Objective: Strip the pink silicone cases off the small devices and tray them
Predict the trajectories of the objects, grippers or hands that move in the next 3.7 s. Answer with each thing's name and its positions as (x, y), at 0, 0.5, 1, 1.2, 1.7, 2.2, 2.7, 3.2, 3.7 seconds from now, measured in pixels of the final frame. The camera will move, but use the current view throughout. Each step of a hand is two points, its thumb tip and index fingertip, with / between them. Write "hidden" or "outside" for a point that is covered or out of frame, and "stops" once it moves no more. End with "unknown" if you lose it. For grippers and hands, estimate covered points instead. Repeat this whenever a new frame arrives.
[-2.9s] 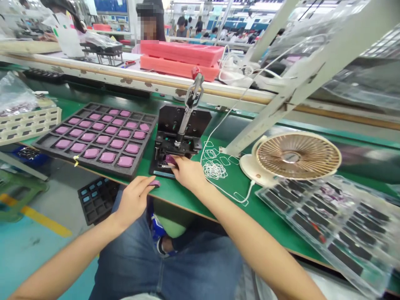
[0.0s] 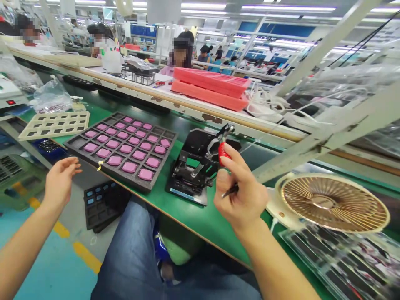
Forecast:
purple smartwatch body: hidden hidden hidden hidden (199, 181) (204, 188) (164, 124) (162, 129) (152, 132)
black foam tray of purple watches: (124, 147) (124, 147) (124, 147) (124, 147) (124, 147) (124, 147) (124, 147) (133, 147) (126, 141)
red-handled press lever: (224, 153) (220, 152) (220, 152) (219, 154) (249, 97) (253, 98) stops
black tweezers: (230, 191) (168, 192) (249, 216) (252, 182) (259, 98) (218, 207) (218, 207) (225, 219) (225, 219)
left hand: (77, 159)/(77, 162) (82, 146)/(82, 147) (127, 202)/(123, 203) (179, 213)/(192, 210) (185, 188)/(192, 183) (191, 194)/(197, 185) (161, 128)/(161, 122) (121, 121)/(119, 115) (67, 137)/(66, 138)
right hand: (219, 171)/(219, 156) (165, 190)/(162, 190) (225, 190)/(224, 183) (224, 163)/(222, 145) (266, 98)/(257, 98) (226, 214)/(225, 210) (225, 214)/(221, 208) (157, 173)/(159, 165) (154, 140)/(153, 143)

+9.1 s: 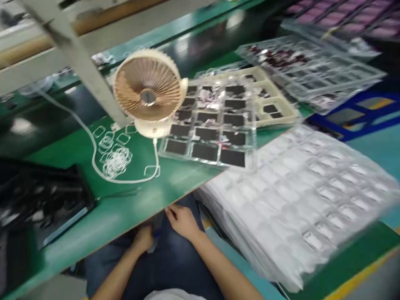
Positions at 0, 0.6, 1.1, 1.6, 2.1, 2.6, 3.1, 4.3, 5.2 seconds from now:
black tweezers: (119, 194) (115, 203) (109, 190) (103, 191) (110, 189) (122, 184) (140, 206) (120, 244) (135, 165)
purple smartwatch with yellow battery: hidden outside outside outside outside outside (74, 255) (93, 232) (72, 244)
right hand: (166, 209)/(169, 220) (116, 201)/(119, 201) (109, 201)/(116, 198) (104, 203)/(111, 198) (107, 200)/(113, 196) (108, 201)/(113, 181) (112, 220)/(110, 215) (111, 238)/(82, 250) (108, 174)/(118, 173)

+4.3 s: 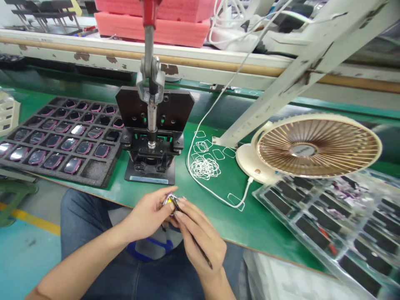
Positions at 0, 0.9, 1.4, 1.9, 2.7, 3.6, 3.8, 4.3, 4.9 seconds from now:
black tweezers: (193, 235) (243, 189) (254, 187) (366, 211) outside (184, 237) (182, 238) outside outside
purple smartwatch with yellow battery: (171, 203) (164, 200) (208, 195) (165, 240) (172, 232) (154, 220) (155, 223) (177, 261) outside
left hand: (180, 202)/(179, 188) (163, 194)/(170, 186) (215, 193)/(217, 184) (167, 229)/(169, 217) (170, 224)/(174, 215) (150, 230)/(147, 213) (150, 232)/(148, 215) (173, 252)/(173, 234) outside/(206, 298)
right hand: (183, 222)/(177, 214) (224, 178)/(220, 181) (247, 176)/(228, 182) (349, 210)/(366, 216) (387, 206)/(364, 205) (161, 232)/(155, 236) (158, 231)/(159, 236) (192, 277)/(197, 299) outside

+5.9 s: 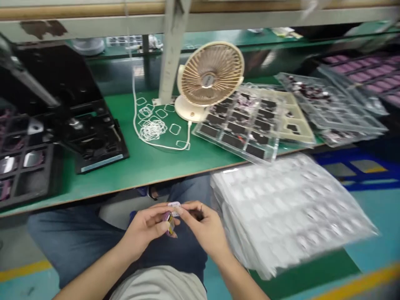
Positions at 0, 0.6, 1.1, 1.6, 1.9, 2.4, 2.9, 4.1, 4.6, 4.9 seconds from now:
black tweezers: (195, 213) (180, 221) (166, 233) (151, 240) (144, 235) (133, 227) hidden (75, 131) (152, 161) (131, 196)
purple smartwatch with yellow battery: (169, 221) (142, 211) (136, 213) (132, 207) (123, 209) (120, 206) (95, 158) hidden hidden hidden
purple watch back cover: (174, 206) (154, 207) (139, 212) (132, 206) (124, 208) (121, 205) (95, 157) hidden hidden hidden
purple smartwatch with yellow battery: (34, 158) (34, 158) (34, 158) (34, 158) (34, 158) (34, 158) (34, 158) hidden outside (92, 189)
left hand: (171, 224)/(177, 211) (138, 218)/(143, 199) (135, 225)/(137, 199) (129, 212)/(134, 194) (114, 204)/(121, 198) (115, 203)/(118, 201) (94, 163)/(96, 153) (45, 158)/(42, 158) outside/(6, 146) (96, 185)/(104, 174)
right hand: (177, 209)/(178, 212) (156, 217)/(155, 210) (148, 222)/(140, 215) (147, 216)/(134, 211) (128, 215)/(130, 208) (123, 212)/(125, 213) (91, 136)/(112, 153) (10, 102)/(21, 106) (149, 150)/(137, 160) (115, 192)/(103, 190)

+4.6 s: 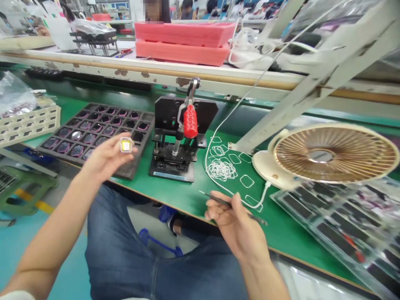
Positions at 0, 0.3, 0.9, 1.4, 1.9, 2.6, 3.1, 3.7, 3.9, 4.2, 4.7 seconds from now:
black tweezers: (231, 207) (208, 228) (198, 234) (198, 236) (202, 242) (280, 188) outside outside outside (227, 237) (207, 231)
purple smartwatch with yellow battery: (126, 145) (166, 196) (169, 204) (170, 206) (173, 210) (177, 213) (175, 223) (180, 230) (185, 222) (184, 213) (175, 209)
left hand: (127, 145)/(131, 137) (175, 197)/(176, 189) (178, 204)/(182, 198) (180, 206)/(184, 198) (180, 207)/(187, 200) (174, 205)/(180, 199) (176, 215)/(178, 210) (182, 221)/(182, 215) (182, 214)/(185, 208) (179, 212)/(181, 206) (175, 218)/(169, 205)
right hand: (233, 195)/(212, 194) (187, 212)/(184, 207) (178, 218)/(173, 209) (178, 218)/(174, 211) (181, 220)/(178, 216) (250, 174)/(243, 179) (390, 224)/outside outside outside/(394, 211) (209, 230)/(201, 227) (185, 220)/(183, 227)

